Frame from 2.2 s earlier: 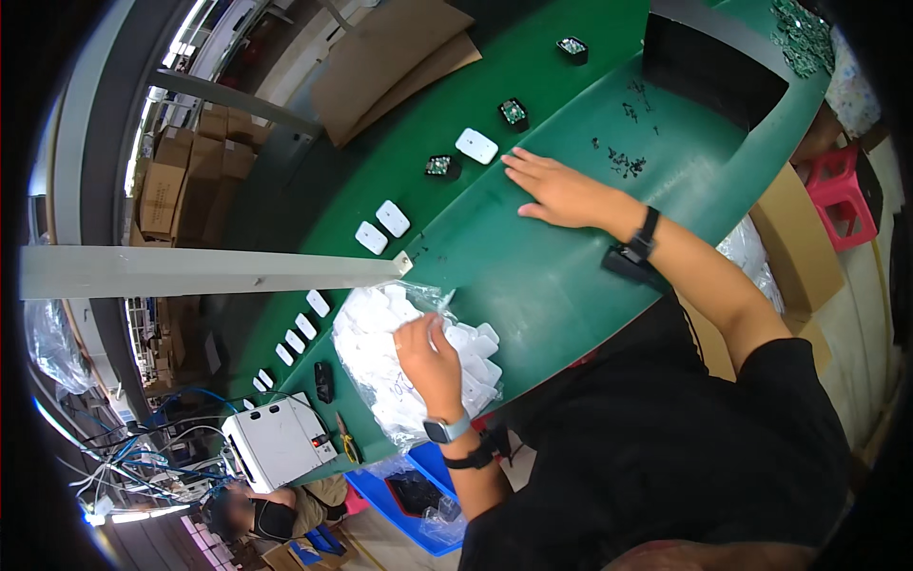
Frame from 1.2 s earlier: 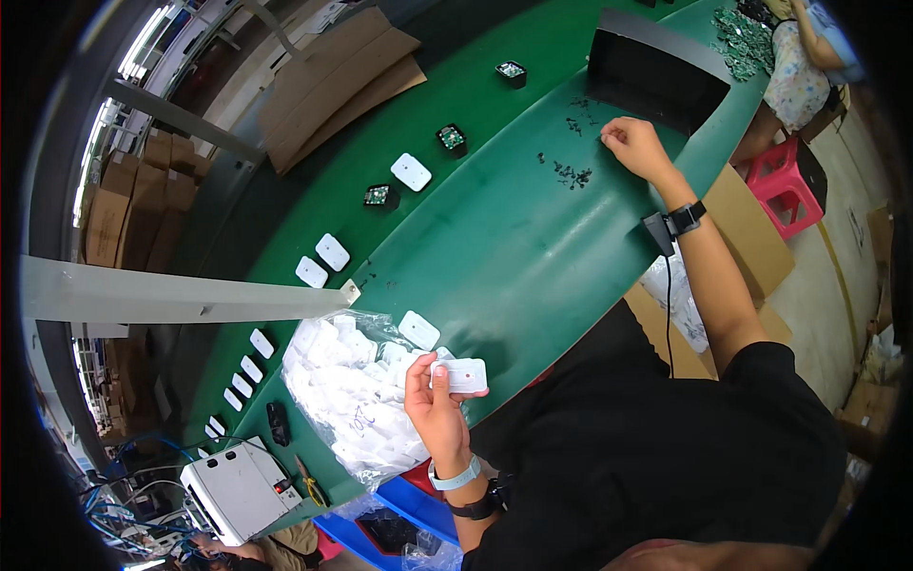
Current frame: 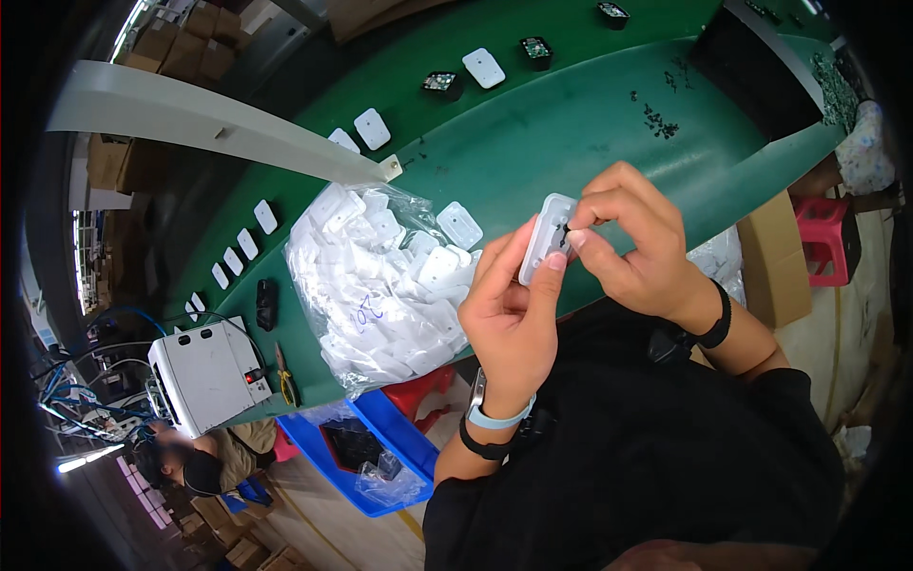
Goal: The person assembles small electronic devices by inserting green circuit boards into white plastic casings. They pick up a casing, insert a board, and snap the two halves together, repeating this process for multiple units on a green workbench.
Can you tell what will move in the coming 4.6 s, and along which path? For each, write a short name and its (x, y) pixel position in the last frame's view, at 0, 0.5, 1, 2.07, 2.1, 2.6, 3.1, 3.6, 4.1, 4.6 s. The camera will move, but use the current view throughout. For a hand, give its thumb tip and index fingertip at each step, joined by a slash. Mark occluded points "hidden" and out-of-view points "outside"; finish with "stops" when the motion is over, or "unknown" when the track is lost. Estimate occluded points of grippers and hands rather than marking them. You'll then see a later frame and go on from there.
white plastic cover: (546, 238) (560, 231) (554, 234) (659, 195) (659, 197) (634, 216) (630, 226) (637, 217) (621, 222) (620, 237)
black housing with circuit board: (444, 84) (444, 84) (444, 84) (439, 122) (456, 132) (537, 239) (550, 253) (563, 233) (564, 238) (550, 249)
small black button: (566, 228) (566, 224) (558, 229) (662, 186) (662, 188) (637, 206) (632, 215) (637, 206) (619, 217) (618, 230)
left hand: (555, 255)/(537, 213) (560, 247)/(542, 208) (538, 237)/(546, 220) (465, 128)/(448, 108) (479, 139)/(465, 118) (541, 229)/(527, 196) (548, 241)/(553, 208) (554, 246)/(545, 198) (547, 242)/(555, 203) (547, 241)/(541, 200)
right hand: (578, 233)/(584, 219) (586, 224)/(585, 202) (560, 246)/(539, 176) (700, 202)/(627, 158) (699, 203)/(623, 159) (672, 220)/(600, 180) (666, 228)/(595, 188) (676, 221)/(602, 175) (620, 245)/(602, 184) (624, 261)/(599, 198)

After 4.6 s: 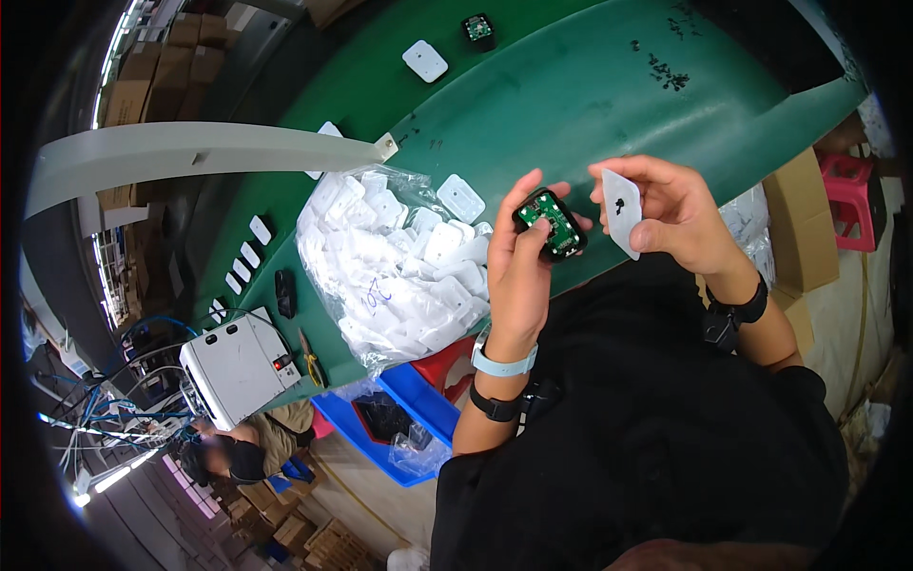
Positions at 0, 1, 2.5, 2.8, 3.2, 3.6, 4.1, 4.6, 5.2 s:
white plastic cover: (622, 213) (618, 224) (591, 204) (577, 200) (554, 211) (556, 208) (491, 44) (453, 41) (453, 41)
black housing with circuit board: (551, 224) (555, 221) (572, 211) (558, 209) (549, 183) (517, 83) (494, 28) hidden hidden
left hand: (544, 218)/(537, 171) (561, 230)/(542, 177) (581, 234)/(547, 184) (568, 228)/(533, 181) (551, 208)/(527, 168) (539, 202)/(531, 169) (454, 232)/(437, 216) (448, 246)/(438, 223) (422, 247)/(418, 231)
right hand: (626, 241)/(597, 169) (627, 250)/(591, 177) (594, 248)/(580, 177) (584, 244)/(588, 198) (571, 233)/(570, 195) (566, 217)/(541, 174) (491, 40)/(488, 21) (529, 110)/(535, 105) (710, 49)/(709, 40)

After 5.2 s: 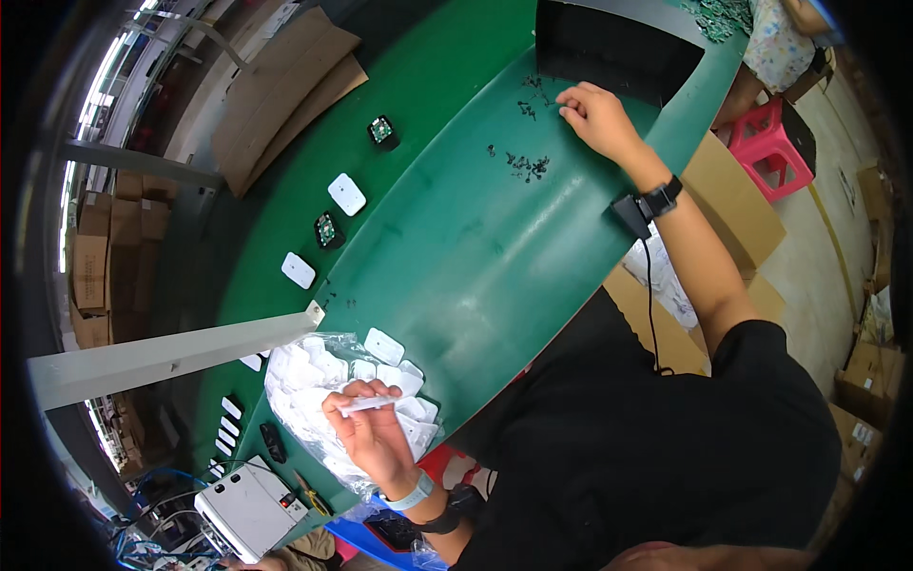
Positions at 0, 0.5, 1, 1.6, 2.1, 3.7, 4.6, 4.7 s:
white plastic cover: (368, 404) (405, 398) (413, 394) (401, 434) (414, 424) (446, 321) (462, 319) (451, 334)
black housing with circuit board: (328, 230) (328, 230) (328, 230) (328, 230) (328, 230) (328, 230) (399, 331) (413, 347)
small black button: hidden hidden (465, 343) (436, 384) (439, 377) (465, 296) (479, 296) (468, 308)
left hand: (354, 407)/(349, 394) (390, 394)/(407, 349) (430, 381)/(396, 328) (466, 404)/(404, 390) (467, 401)/(417, 394) (388, 322)/(382, 310) (418, 352)/(365, 328) (428, 367)/(378, 338)
right hand: (566, 110)/(563, 101) (549, 95)/(549, 92) (481, 340)/(479, 333) (452, 380)/(455, 378) (451, 366)/(445, 351) (477, 320)/(441, 267) (501, 327)/(452, 255) (491, 340)/(444, 268)

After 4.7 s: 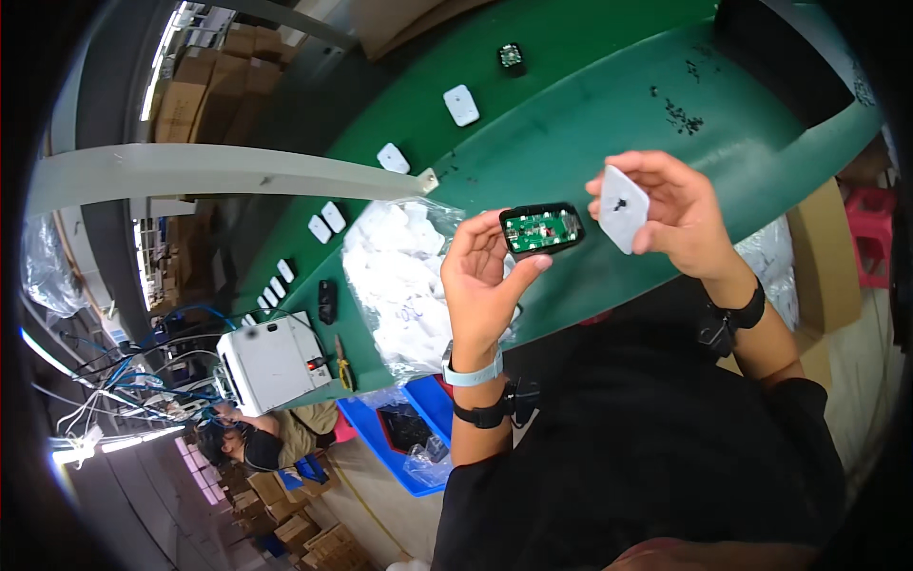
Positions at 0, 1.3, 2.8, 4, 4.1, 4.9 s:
white plastic cover: (622, 208) (559, 212) (504, 65) stops
black housing with circuit board: (541, 230) (536, 201) hidden hidden hidden hidden
white plastic cover: hidden hidden (544, 251) (543, 290) stops
left hand: (545, 257)/(504, 210) (531, 217)/(504, 185) (532, 245)/(514, 216) (543, 297)/(527, 259) (548, 299)/(530, 256) (553, 307)/(530, 257)
right hand: (633, 244)/(608, 160) (557, 218)/(544, 186) (722, 63)/(721, 59) (711, 90)/(710, 83) (703, 98)/(703, 94) (570, 292)/(565, 282)

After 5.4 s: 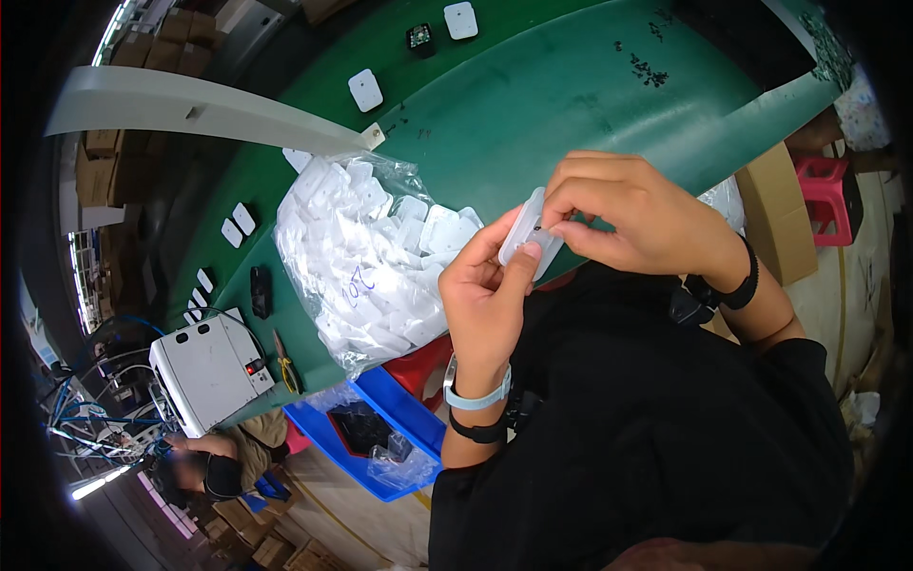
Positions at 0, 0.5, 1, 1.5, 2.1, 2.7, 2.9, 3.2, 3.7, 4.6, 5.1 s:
white plastic cover: (531, 233) (524, 237) (518, 237) (499, 223) (609, 119) (656, 113) (633, 109) (590, 161) (574, 206) (593, 229) (563, 223)
black housing with circuit board: (419, 39) (419, 39) (419, 39) (419, 39) (419, 39) (428, 72) (498, 157) (538, 202) (541, 224) (562, 245) (535, 215)
small black button: (538, 226) (533, 234) (532, 235) (499, 223) (608, 123) (648, 117) (623, 113) hidden hidden hidden hidden
left hand: (534, 244)/(523, 207) (532, 243)/(523, 213) (519, 239)/(522, 223) (488, 225)/(495, 214) (485, 127)/(454, 124) (439, 90)/(396, 63) (512, 191)/(460, 136) (552, 234)/(512, 155) (568, 251)/(546, 172) (586, 267)/(552, 207) (554, 230)/(533, 172)
right hand: (568, 229)/(564, 220) (559, 236)/(559, 225) (551, 262)/(525, 201) (655, 119)/(616, 94) (620, 140)/(588, 84) (672, 145)/(622, 82) (642, 166)/(605, 77) (593, 212)/(579, 135) (590, 250)/(573, 191) (603, 274)/(590, 221) (575, 238)/(555, 187)

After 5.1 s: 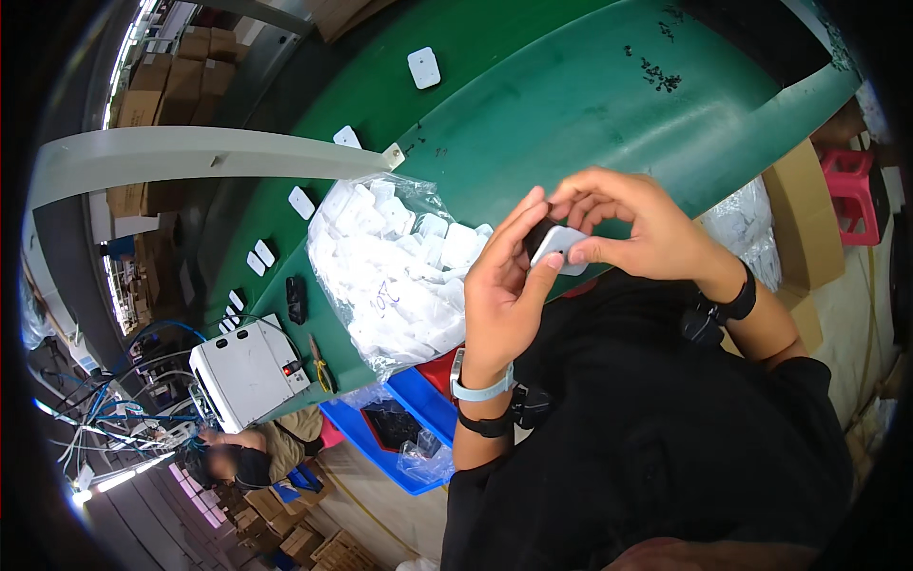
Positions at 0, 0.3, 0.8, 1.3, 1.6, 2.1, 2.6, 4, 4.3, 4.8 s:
white plastic cover: (561, 250) (530, 212) (482, 38) (449, 53) stops
black housing with circuit board: (539, 238) (517, 198) hidden hidden hidden hidden hidden hidden hidden hidden
white plastic cover: hidden hidden hidden (466, 262) (460, 244) (450, 243) (515, 224) (552, 241) (553, 237) (571, 250)
left hand: (556, 254)/(535, 198) (525, 222)/(500, 189) (473, 267)/(457, 246) (468, 271)/(461, 267) (463, 253)/(460, 252) (460, 246)/(440, 232) (529, 230)/(508, 207) (571, 260)/(519, 212) (571, 259)/(532, 219) (567, 261)/(548, 232)
right hand: (576, 261)/(553, 215) (544, 220)/(515, 192) (481, 35)/(475, 9) (575, 160)/(570, 139) (688, 70)/(687, 70) (673, 40)/(673, 37) (696, 37)/(696, 36) (575, 236)/(575, 225) (579, 235)/(582, 226) (586, 244)/(578, 209)

